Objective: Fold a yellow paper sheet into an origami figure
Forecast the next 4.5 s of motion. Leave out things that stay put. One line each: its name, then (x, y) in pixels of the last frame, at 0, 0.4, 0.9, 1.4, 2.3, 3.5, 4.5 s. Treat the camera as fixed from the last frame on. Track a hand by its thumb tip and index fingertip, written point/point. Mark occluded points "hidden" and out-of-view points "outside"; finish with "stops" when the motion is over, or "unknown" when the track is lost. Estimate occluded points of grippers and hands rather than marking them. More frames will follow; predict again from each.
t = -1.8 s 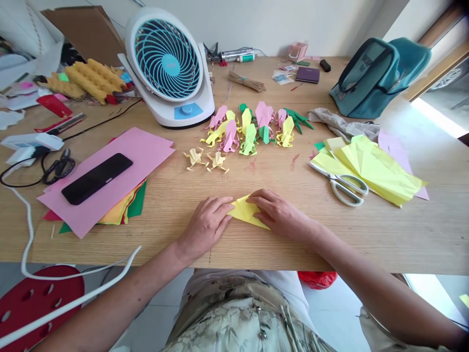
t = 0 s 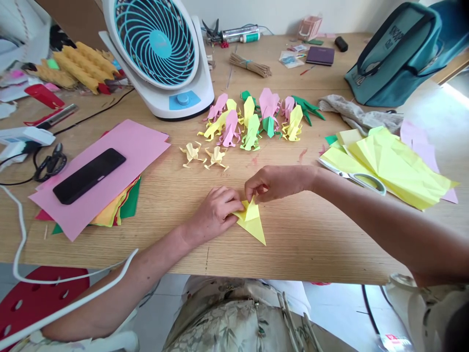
folded yellow origami paper: (251, 219) (252, 217) (251, 217) (255, 222) (261, 225) (268, 219) (267, 219)
left hand: (233, 211)/(242, 213) (239, 211)/(242, 213) (244, 212)/(241, 211) (240, 211)/(240, 211) (238, 207)/(238, 208) (237, 205)/(234, 208) (234, 223)/(244, 213)
right hand: (260, 200)/(253, 206) (260, 201)/(253, 203) (259, 215)/(257, 208) (255, 218)/(263, 219) (267, 219)/(276, 221) (271, 203)/(273, 207) (271, 205)/(275, 208)

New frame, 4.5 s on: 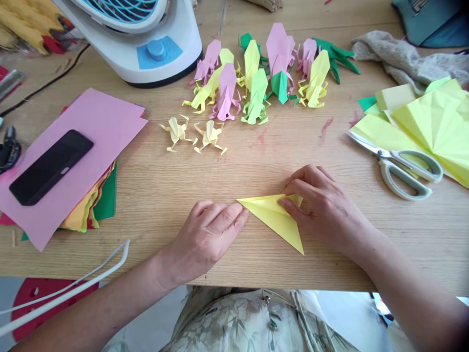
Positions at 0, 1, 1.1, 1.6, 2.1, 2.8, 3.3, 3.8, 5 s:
left hand: (237, 225)/(249, 212) (239, 232)/(255, 212) (237, 232)/(254, 211) (245, 240)/(253, 212) (244, 239)/(252, 211) (242, 236)/(252, 212) (243, 235)/(252, 211) (242, 234)/(252, 211) (276, 240)/(265, 202)
right hand: (283, 199)/(288, 202) (283, 198)/(287, 200) (284, 197)/(287, 200) (284, 196)/(286, 200) (285, 197)/(286, 199) (284, 196)/(286, 198) (287, 196)/(286, 200) (287, 193)/(289, 198) (306, 189)/(305, 193)

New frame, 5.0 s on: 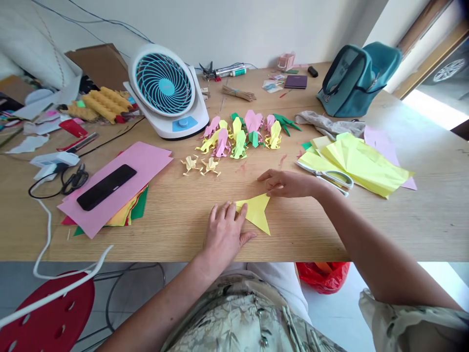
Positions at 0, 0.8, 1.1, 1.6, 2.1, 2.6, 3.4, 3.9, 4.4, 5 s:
folded yellow origami paper: (255, 210) (255, 204) (255, 203) (255, 209) (250, 209) (250, 210) (252, 208) (254, 210) (247, 207) (249, 224)
left hand: (253, 232)/(245, 206) (241, 225)/(243, 210) (241, 224)/(244, 209) (243, 224)/(246, 206) (240, 224)/(240, 204) (241, 224)/(243, 206) (242, 223)/(243, 205) (245, 225)/(243, 206) (232, 222)/(238, 203) (224, 231)/(228, 210)
right hand: (268, 193)/(270, 197) (231, 229)/(237, 202) (234, 229)/(238, 202) (264, 216)/(274, 195) (245, 227)/(249, 203) (240, 221)/(249, 196) (254, 218)/(260, 197) (255, 218)/(264, 199) (241, 224)/(249, 202) (243, 254)/(250, 217)

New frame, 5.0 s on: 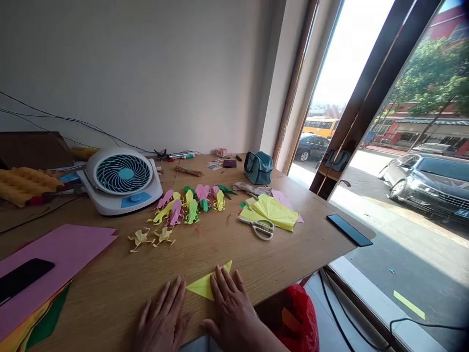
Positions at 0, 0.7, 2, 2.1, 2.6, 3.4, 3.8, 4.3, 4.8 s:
folded yellow origami paper: (209, 285) (218, 267) (204, 269) (204, 270) (198, 242) (193, 236) (191, 241) (191, 243) (186, 246)
left hand: (183, 307)/(187, 279) (171, 293)/(182, 281) (190, 257)/(184, 269) (189, 257)/(184, 268) (175, 233)/(172, 234) (190, 230)/(195, 228) (194, 232)/(191, 233) (183, 225)/(179, 232) (182, 224)/(176, 233)
right hand: (206, 324)/(209, 276) (222, 266)/(217, 266) (204, 282)/(211, 301) (205, 282)/(212, 301) (215, 254)/(213, 257) (197, 237)/(203, 243) (197, 248)/(205, 255) (198, 246)/(207, 254) (200, 239)/(201, 240)

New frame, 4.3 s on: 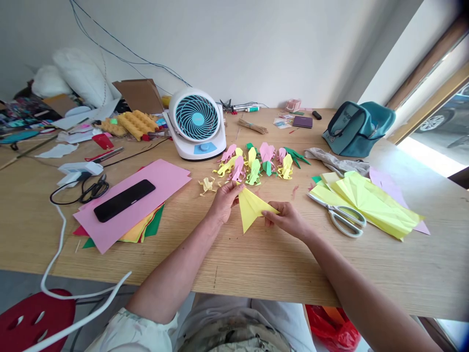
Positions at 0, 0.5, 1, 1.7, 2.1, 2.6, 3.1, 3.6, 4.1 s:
folded yellow origami paper: (252, 206) (247, 207) (251, 199) (245, 199) (247, 201) (255, 205) (257, 195) (261, 199) (262, 194)
left hand: (248, 185)/(241, 190) (246, 184)/(238, 191) (244, 180)/(250, 181) (247, 188)/(251, 185) (252, 192)/(255, 188) (258, 195)/(255, 187) (261, 200)/(258, 187) (249, 185)/(252, 182) (259, 197)/(256, 182)
right hand: (260, 212)/(267, 222) (263, 206)/(262, 206) (267, 202)/(269, 208) (266, 208)/(263, 210) (263, 211)/(263, 202) (262, 210)/(263, 213) (268, 205)/(268, 207) (268, 203)/(273, 205) (264, 207)/(266, 200)

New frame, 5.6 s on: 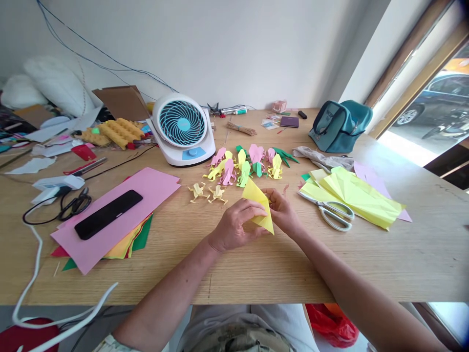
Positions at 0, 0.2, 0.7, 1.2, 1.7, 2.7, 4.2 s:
folded yellow origami paper: (258, 204) (253, 199) (254, 223) (264, 244) (263, 242) (270, 239) (267, 247)
left hand: (265, 225)/(268, 218) (253, 209)/(261, 202) (256, 214)/(255, 206) (262, 233)/(267, 236) (264, 234)/(271, 236) (269, 230)/(268, 226) (277, 278)/(274, 241)
right hand: (257, 206)/(257, 195) (260, 205)/(256, 198) (262, 208)/(260, 199) (283, 231)/(278, 229) (282, 246)/(275, 247) (275, 241)/(268, 238) (284, 265)/(280, 244)

